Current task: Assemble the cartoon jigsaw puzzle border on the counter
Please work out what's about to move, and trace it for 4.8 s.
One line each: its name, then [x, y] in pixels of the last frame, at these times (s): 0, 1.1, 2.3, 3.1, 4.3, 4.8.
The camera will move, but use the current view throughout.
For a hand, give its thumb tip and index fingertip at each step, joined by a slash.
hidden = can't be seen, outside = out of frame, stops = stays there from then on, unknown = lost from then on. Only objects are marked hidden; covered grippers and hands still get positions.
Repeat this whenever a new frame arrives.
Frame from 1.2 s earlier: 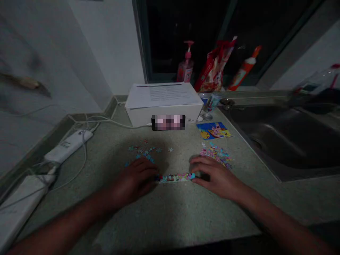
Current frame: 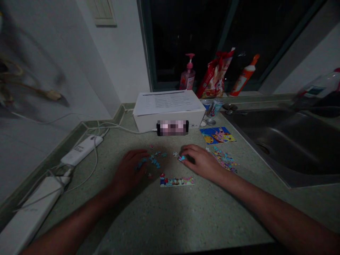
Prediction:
left hand: [144, 161]/[149, 156] [136, 155]/[140, 151] [140, 165]/[145, 160] [136, 169]/[146, 159] [131, 154]/[137, 151] [135, 158]/[140, 151]
right hand: [184, 159]/[180, 157] [190, 160]/[183, 152] [195, 159]/[184, 154] stops

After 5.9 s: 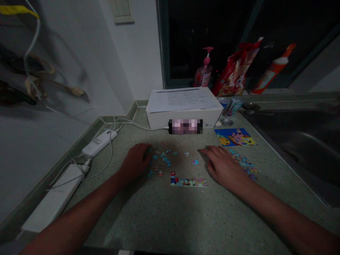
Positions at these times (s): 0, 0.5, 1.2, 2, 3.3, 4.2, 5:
right hand: [211, 161]/[198, 152] [210, 161]/[199, 153] [209, 160]/[199, 154] [208, 160]/[199, 156] [208, 160]/[198, 157] [200, 159]/[193, 154] [188, 155]/[186, 154]

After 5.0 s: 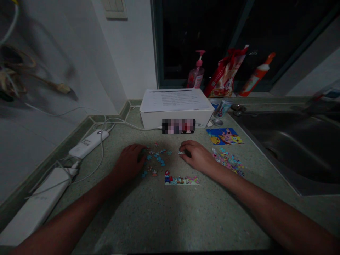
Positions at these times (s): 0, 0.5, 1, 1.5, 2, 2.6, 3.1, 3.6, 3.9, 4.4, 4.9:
pale patterned puzzle piece: [181, 152] [180, 152] [187, 159] [202, 179] [200, 179] stops
right hand: [182, 155]/[179, 154] [183, 154]/[180, 154] [191, 159]/[188, 160] [206, 180]/[206, 182] [203, 180]/[201, 181] [202, 180]/[201, 181] [202, 180]/[199, 183] [205, 184]/[202, 182] [205, 185]/[202, 181] [205, 183]/[202, 182] [204, 183]/[200, 181]

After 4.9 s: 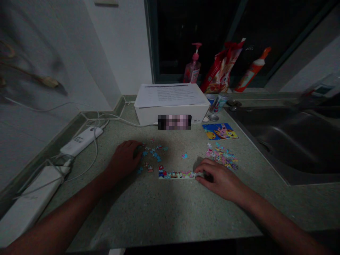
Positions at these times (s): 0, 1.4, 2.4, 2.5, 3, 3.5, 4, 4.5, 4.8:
white and teal puzzle piece: hidden hidden hidden hidden hidden hidden hidden [163, 168] [167, 177]
left hand: [140, 152]/[142, 146] [140, 152]/[143, 147] [140, 152]/[145, 147] [141, 152]/[146, 147] [146, 149]/[148, 147] [146, 149]/[148, 148] [145, 149]/[148, 150] [164, 168]/[160, 165] [167, 177]/[165, 173]
right hand: [199, 177]/[196, 175] [203, 160]/[199, 159] [199, 151]/[190, 147] [198, 152]/[190, 149] [198, 153]/[189, 150] [198, 152]/[189, 148] [197, 152]/[188, 150] [176, 176]/[169, 167] [170, 185]/[166, 175]

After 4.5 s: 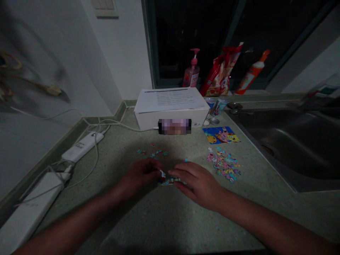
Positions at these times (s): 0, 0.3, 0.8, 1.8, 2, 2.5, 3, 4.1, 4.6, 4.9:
white and teal puzzle piece: [163, 174] [167, 184] [170, 189] [193, 163] [193, 165] [192, 169] [191, 169] [191, 169] [192, 170] [193, 166]
left hand: [164, 174]/[159, 171] [167, 184]/[164, 179] [170, 190]/[169, 184] [155, 168]/[157, 168] stops
right hand: [175, 183]/[168, 174] [170, 192]/[165, 181] [171, 193]/[167, 187] [194, 168]/[191, 163] [195, 169]/[192, 164] [194, 172]/[191, 167] [195, 170]/[192, 169] [195, 170]/[187, 167] [196, 171]/[191, 169] [197, 168]/[192, 166]

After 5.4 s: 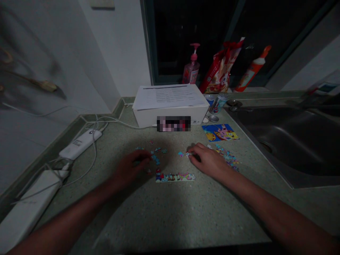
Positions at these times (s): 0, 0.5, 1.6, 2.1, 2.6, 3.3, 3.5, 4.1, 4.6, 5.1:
left hand: [149, 160]/[150, 159] [149, 171]/[150, 169] [134, 150]/[136, 151] [130, 151]/[132, 151] [132, 152]/[137, 149] [145, 169]/[145, 168] [141, 169]/[143, 168] [143, 164]/[141, 165] [141, 160]/[142, 161] [141, 160]/[145, 159]
right hand: [192, 156]/[188, 154] [198, 154]/[194, 153] [203, 152]/[193, 145] [202, 154]/[192, 148] [202, 154]/[192, 148] [201, 155]/[192, 148] [202, 155]/[191, 149] [203, 154]/[192, 146] [203, 156]/[191, 149] [202, 156]/[191, 149]

